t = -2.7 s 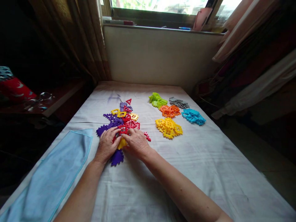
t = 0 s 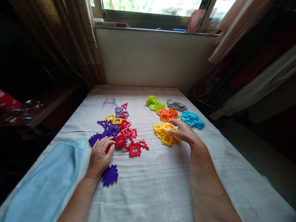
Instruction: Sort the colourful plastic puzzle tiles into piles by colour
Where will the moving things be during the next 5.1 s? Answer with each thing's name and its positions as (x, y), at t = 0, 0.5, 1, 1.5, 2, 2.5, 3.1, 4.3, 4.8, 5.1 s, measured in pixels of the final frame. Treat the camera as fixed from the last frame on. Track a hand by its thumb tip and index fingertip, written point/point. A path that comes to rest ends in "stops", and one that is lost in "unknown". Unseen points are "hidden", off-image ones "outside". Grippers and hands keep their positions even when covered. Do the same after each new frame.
yellow square frame tile: (117, 121) (117, 121) (116, 121) (127, 117) (155, 129) hidden hidden hidden hidden hidden
yellow square frame tile: (111, 118) (111, 118) (111, 118) (111, 118) (111, 118) (111, 118) (118, 115) hidden hidden hidden
pile of yellow tiles: (166, 134) (166, 134) (166, 134) (166, 134) (166, 134) (166, 134) (166, 134) (161, 131) (157, 129) (153, 127)
right hand: (168, 130)/(168, 123) (152, 127)/(150, 123) (120, 123)/(117, 122) (130, 122)/(129, 121) (157, 132)/(156, 132) (118, 121)/(115, 120) (120, 118)/(120, 118) (162, 140)/(169, 126) (151, 137)/(160, 123) (147, 135)/(156, 122)

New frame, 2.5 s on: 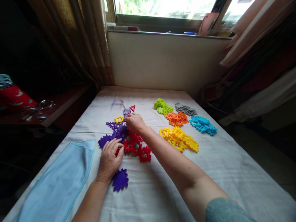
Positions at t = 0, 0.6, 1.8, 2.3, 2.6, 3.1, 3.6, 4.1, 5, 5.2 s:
yellow square frame tile: (119, 120) (128, 117) hidden hidden hidden hidden hidden hidden hidden hidden
pile of yellow tiles: (178, 138) (178, 138) (173, 137) (169, 134) (164, 132) (162, 130) (152, 122) (144, 111) (148, 109) (148, 109)
left hand: (121, 148)/(123, 148) (122, 148)/(123, 148) (123, 148)/(123, 143) stops
right hand: (127, 123)/(124, 122) (129, 120)/(129, 120) (172, 145)/(179, 130) (160, 141)/(170, 127) (156, 138)/(165, 126) (159, 138)/(166, 125) (147, 129)/(156, 118) (141, 116)/(149, 109) (133, 110)/(135, 107) (126, 109)/(131, 107)

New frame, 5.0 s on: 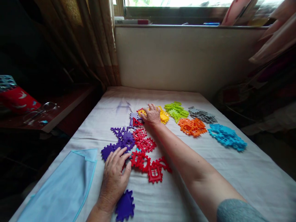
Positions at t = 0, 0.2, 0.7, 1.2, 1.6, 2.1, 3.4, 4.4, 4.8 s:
solid purple square tile: (124, 205) (124, 205) (124, 205) (124, 205) (124, 205) (124, 205) (124, 205) (127, 201) (122, 191)
purple patterned square tile: (134, 117) (134, 117) (132, 119) (134, 117) (129, 119) (126, 122) hidden hidden hidden
bunch of purple tiles: (121, 142) (121, 142) (121, 142) (121, 142) (121, 142) (121, 142) (124, 149) (131, 150) (130, 148)
red triangle tile: (140, 112) (140, 112) (139, 113) (138, 113) (135, 116) hidden hidden hidden hidden
left hand: (128, 162)/(130, 155) (127, 162)/(130, 155) (127, 162)/(130, 155) (127, 162)/(130, 154) (127, 162)/(130, 155) (124, 159)/(127, 153) (116, 153)/(114, 143) (136, 181)/(128, 158) (130, 184)/(125, 162)
right hand: (141, 114)/(143, 110) (133, 113)/(139, 110) (133, 114)/(137, 113) (140, 113)/(139, 112) (136, 116)/(133, 116) (125, 119)/(126, 115) (116, 136)/(118, 132) (151, 179)/(149, 169) (136, 182)/(137, 173)

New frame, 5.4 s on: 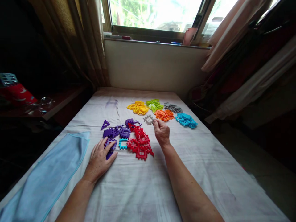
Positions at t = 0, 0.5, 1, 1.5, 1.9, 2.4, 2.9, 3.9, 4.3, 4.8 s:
grey square tile: (149, 119) (164, 119) (172, 107) hidden hidden hidden hidden hidden hidden hidden
turquoise square frame tile: (123, 144) (123, 144) (123, 144) (123, 144) (123, 145) (124, 136) (182, 120) hidden hidden hidden
red window tile: (142, 152) (142, 152) (142, 152) (142, 152) hidden hidden hidden (140, 154) (133, 153) (136, 146)
left hand: (114, 151)/(114, 142) (115, 150)/(117, 144) (115, 151)/(118, 144) (116, 151)/(118, 143) (115, 150)/(116, 142) (108, 144)/(109, 138) (106, 144)/(107, 138) (125, 163)/(124, 142) (127, 152)/(127, 139) (122, 133)/(122, 127)
right hand: (154, 121)/(151, 121) (168, 118)/(166, 122) (175, 106)/(173, 109) (164, 108)/(162, 108) (124, 146)/(124, 144) (124, 136)/(124, 137) (179, 119)/(180, 121) (144, 152)/(143, 140) (141, 139)/(138, 137) (139, 132)/(139, 128)

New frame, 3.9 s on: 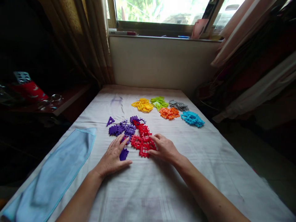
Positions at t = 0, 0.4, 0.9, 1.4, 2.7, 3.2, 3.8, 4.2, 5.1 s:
bunch of purple tiles: (122, 129) (122, 128) (120, 125) (125, 122) stops
red square frame tile: hidden hidden hidden (149, 121) (164, 128) (163, 128) (163, 128) (163, 128) hidden
red triangle tile: hidden hidden hidden hidden (156, 142) (153, 140) (167, 127) stops
red window tile: (145, 150) (137, 150) (140, 142) (143, 135) stops
left hand: (130, 159)/(128, 138) (132, 148)/(131, 135) (127, 130)/(127, 124) (95, 118)/(101, 117) (97, 119)/(102, 117) stops
right hand: (149, 149)/(148, 137) (146, 136)/(143, 134) (144, 129)/(144, 125) (154, 122)/(151, 122) (167, 126)/(167, 129) (153, 142)/(154, 138) (165, 127)/(167, 125) (167, 127)/(168, 125) (148, 132)/(146, 131)

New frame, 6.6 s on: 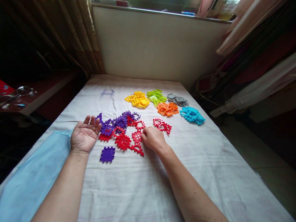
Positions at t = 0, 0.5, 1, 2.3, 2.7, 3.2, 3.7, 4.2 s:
red window tile: (138, 137) (155, 130) stops
red arch tile: (137, 149) (137, 149) (137, 149) (162, 137) (166, 131) stops
right hand: (143, 134)/(143, 136) (160, 128)/(159, 131) (162, 127)/(163, 130) (158, 138)/(161, 135) (163, 131)/(169, 133) (151, 132)/(155, 134) (131, 141)/(133, 143) (133, 141)/(133, 145)

